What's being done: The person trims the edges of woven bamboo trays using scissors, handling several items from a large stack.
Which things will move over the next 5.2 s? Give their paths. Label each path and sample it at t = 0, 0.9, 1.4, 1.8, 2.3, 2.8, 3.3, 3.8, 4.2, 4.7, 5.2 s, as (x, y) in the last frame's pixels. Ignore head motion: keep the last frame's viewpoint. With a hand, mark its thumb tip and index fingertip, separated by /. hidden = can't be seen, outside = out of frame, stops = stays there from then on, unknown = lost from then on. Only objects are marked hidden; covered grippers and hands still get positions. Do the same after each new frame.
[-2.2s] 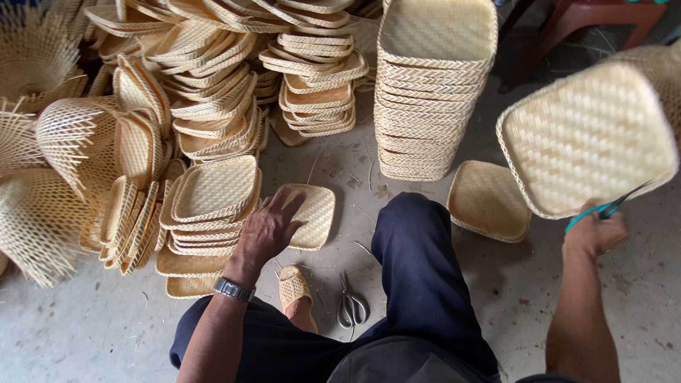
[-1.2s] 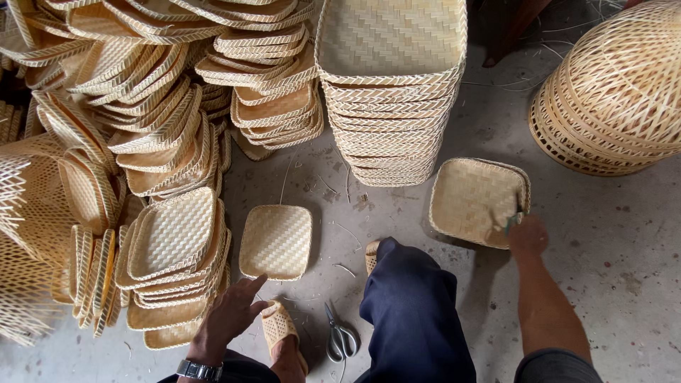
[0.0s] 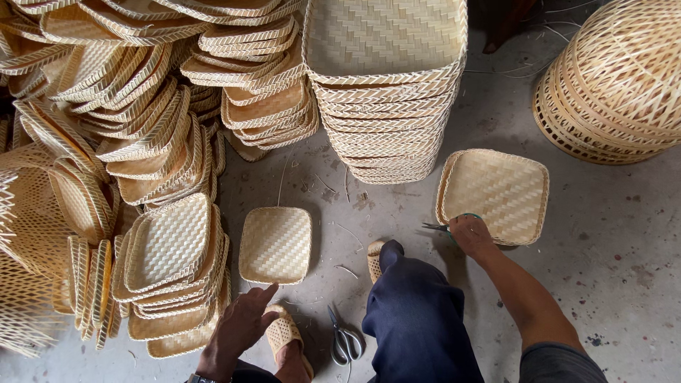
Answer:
square woven bamboo tray: (276, 246) (269, 234) (264, 230) (272, 244) (275, 226) (175, 159) (191, 192) (135, 203) (116, 181) (131, 187) (166, 226)
green-handled scissors: (447, 228) hidden hidden hidden (427, 208) (259, 162) (237, 173) (220, 186) (204, 215) (214, 210) (225, 206)
left hand: (276, 317)/(276, 283) (267, 268)/(252, 249) (305, 289)/(297, 273) (295, 292)/(292, 271) (290, 235)/(293, 234) (243, 278)/(236, 260) (8, 341)/(24, 290) outside/(2, 306) (1, 344)/outside outside/(5, 298) (58, 330)/outside
right hand: (457, 229)/(457, 226) (434, 256)/(444, 252) (446, 253)/(460, 250) unknown

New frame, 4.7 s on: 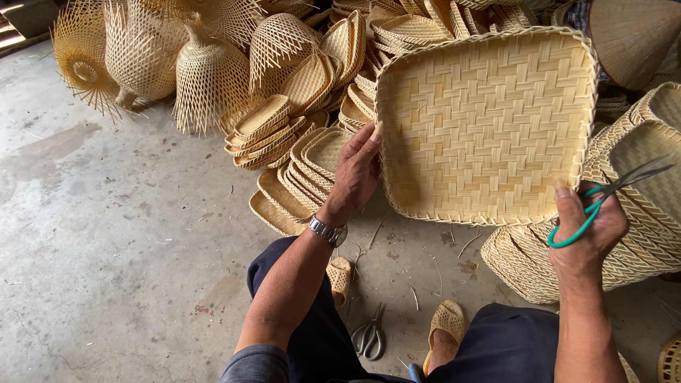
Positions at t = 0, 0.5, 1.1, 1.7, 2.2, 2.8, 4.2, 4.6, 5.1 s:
square woven bamboo tray: (484, 128) (463, 162) (448, 111) (474, 103) (502, 109) (476, 112) (490, 152) (489, 134) (487, 165)
green-handled scissors: (604, 191) (603, 195) (620, 194) (593, 190) (629, 196) (605, 195) (584, 195) (597, 201) (539, 202)
left hand: (378, 135)/(388, 116) (397, 156)/(374, 110) (367, 128)/(373, 134) (399, 155)/(405, 148) (411, 158)/(425, 149) (475, 252)/(493, 194) (436, 209)/(466, 201) (423, 194)/(436, 178) (431, 192)/(442, 171)
right hand: (563, 191)/(560, 199) (561, 195)/(566, 201) (604, 189)/(576, 190) (559, 184)/(556, 179) (590, 187)/(591, 186) (566, 189)/(572, 193) (575, 201)/(594, 218) (563, 198)/(589, 215) (514, 210)/(547, 216)

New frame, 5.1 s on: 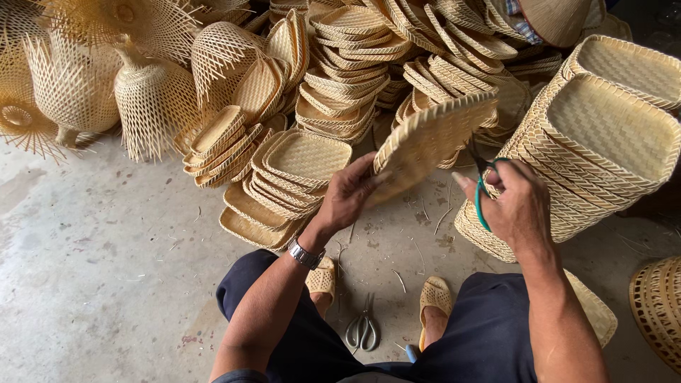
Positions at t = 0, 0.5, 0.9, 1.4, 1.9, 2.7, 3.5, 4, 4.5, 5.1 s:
square woven bamboo tray: (431, 144) (390, 119) (393, 116) (383, 125) (391, 150) (426, 151) (442, 132) (416, 109) (419, 84) (637, 135)
green-handled scissors: (481, 170) (473, 173) (476, 183) (458, 175) (456, 173) (519, 162) (545, 156) (507, 159) (529, 130) (657, 246)
left hand: (380, 181)/(386, 158) (371, 184)/(387, 161) (369, 183)/(388, 161) (370, 183)/(384, 159) (378, 187)/(384, 166) (344, 150)/(351, 130) (359, 160)/(375, 139) (388, 182)/(390, 161) (395, 194)/(404, 166) (381, 193)/(380, 152)
right hand: (460, 182)/(491, 182) (457, 186)/(481, 187) (456, 186)/(479, 195) (446, 192)/(472, 177) (455, 184)/(475, 186) (497, 168)/(495, 170) (520, 149)/(517, 144) (483, 152)/(491, 153) (503, 130)/(517, 144) (656, 231)/(652, 244)

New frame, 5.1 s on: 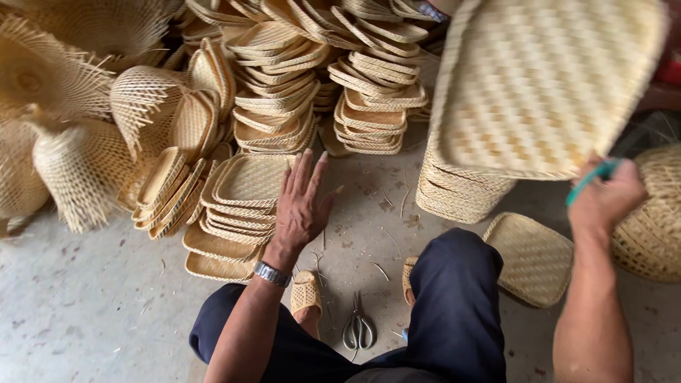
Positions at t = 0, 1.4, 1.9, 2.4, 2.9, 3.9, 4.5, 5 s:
square woven bamboo tray: (548, 80) (538, 244) (549, 240) stops
square woven bamboo tray: (253, 180) (256, 177) (274, 114) (352, 96) (337, 170) (312, 156) (300, 102) (305, 105)
green-handled scissors: (596, 176) (575, 287) (615, 261) (469, 98) (398, 111) (373, 142) (406, 109) (409, 112)
left hand: (336, 195)/(322, 156) (278, 202)/(276, 199) (292, 164)/(292, 162) (354, 209)/(371, 189) (288, 150)/(256, 120) (273, 156)/(267, 144) (246, 153)/(248, 143) (258, 153)/(266, 150)
right hand: (591, 162)/(591, 175) (570, 281)/(576, 297) (596, 244)/(600, 254) (441, 103)/(447, 109) (382, 118)/(393, 120) (371, 151)/(393, 145) (390, 120)/(398, 131) (388, 130)/(394, 134)

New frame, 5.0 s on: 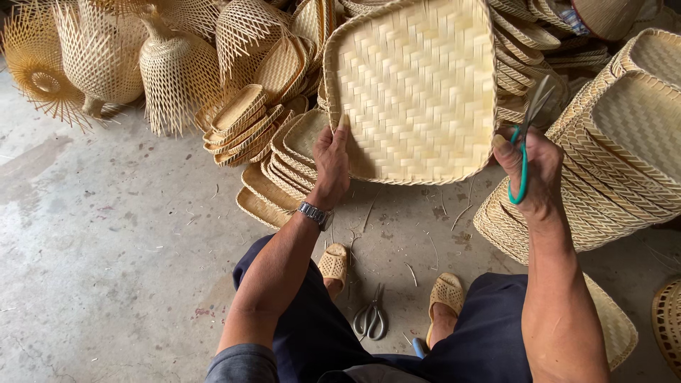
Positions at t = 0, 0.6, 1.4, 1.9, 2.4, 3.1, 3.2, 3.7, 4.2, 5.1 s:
square woven bamboo tray: (411, 90) (411, 99) (406, 75) (427, 102) (406, 105) (413, 103) (411, 102) (406, 122) (447, 115) (449, 125)
green-handled scissors: (524, 133) (513, 140) (513, 136) (538, 131) (497, 139) (506, 139) (505, 139) (514, 137) (564, 131) (563, 129)
left hand: (342, 123)/(351, 122) (338, 121)/(347, 119) (348, 124)/(349, 129) (372, 130)/(334, 97) (434, 171)/(405, 117) (442, 177)/(408, 121) (442, 176)/(410, 122) (442, 181)/(462, 145) (397, 168)/(411, 152) (344, 120)/(347, 118)
right hand: (494, 144)/(495, 150) (508, 151)/(523, 158) (497, 136)/(487, 147) (510, 127)/(512, 153) (473, 137)/(480, 158) (482, 137)/(489, 157) (481, 139)/(490, 159) (491, 138)/(500, 161) (536, 129)/(540, 159) (528, 142)/(550, 151)

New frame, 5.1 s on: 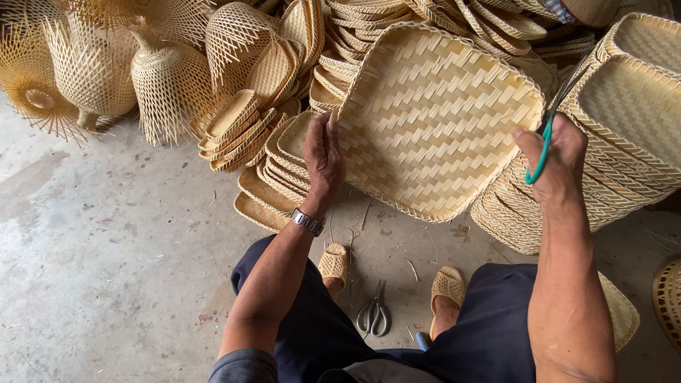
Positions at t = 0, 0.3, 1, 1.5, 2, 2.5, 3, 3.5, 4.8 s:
square woven bamboo tray: (437, 121) (447, 132) (405, 115) (399, 104) (406, 106) (409, 114) (389, 153) (394, 169) (387, 175)
green-handled scissors: (549, 119) (562, 117) (569, 117) (536, 123) (541, 114) (518, 128) (427, 160) (419, 165) (426, 166)
left hand: (334, 122)/(337, 119) (350, 132)/(342, 109) (365, 140)/(366, 128) (302, 113)/(328, 102) (299, 108)/(330, 95) (324, 112)/(339, 102) (355, 125)/(364, 125) (368, 133)/(379, 137) (354, 128)/(380, 137)
right hand: (516, 134)/(538, 142) (526, 132)/(534, 124) (547, 114)/(539, 121) (506, 135)/(511, 130) (509, 128)/(509, 124) (492, 133)/(498, 137) (436, 160)/(442, 153) (431, 165)/(439, 168) (436, 176)/(446, 172)

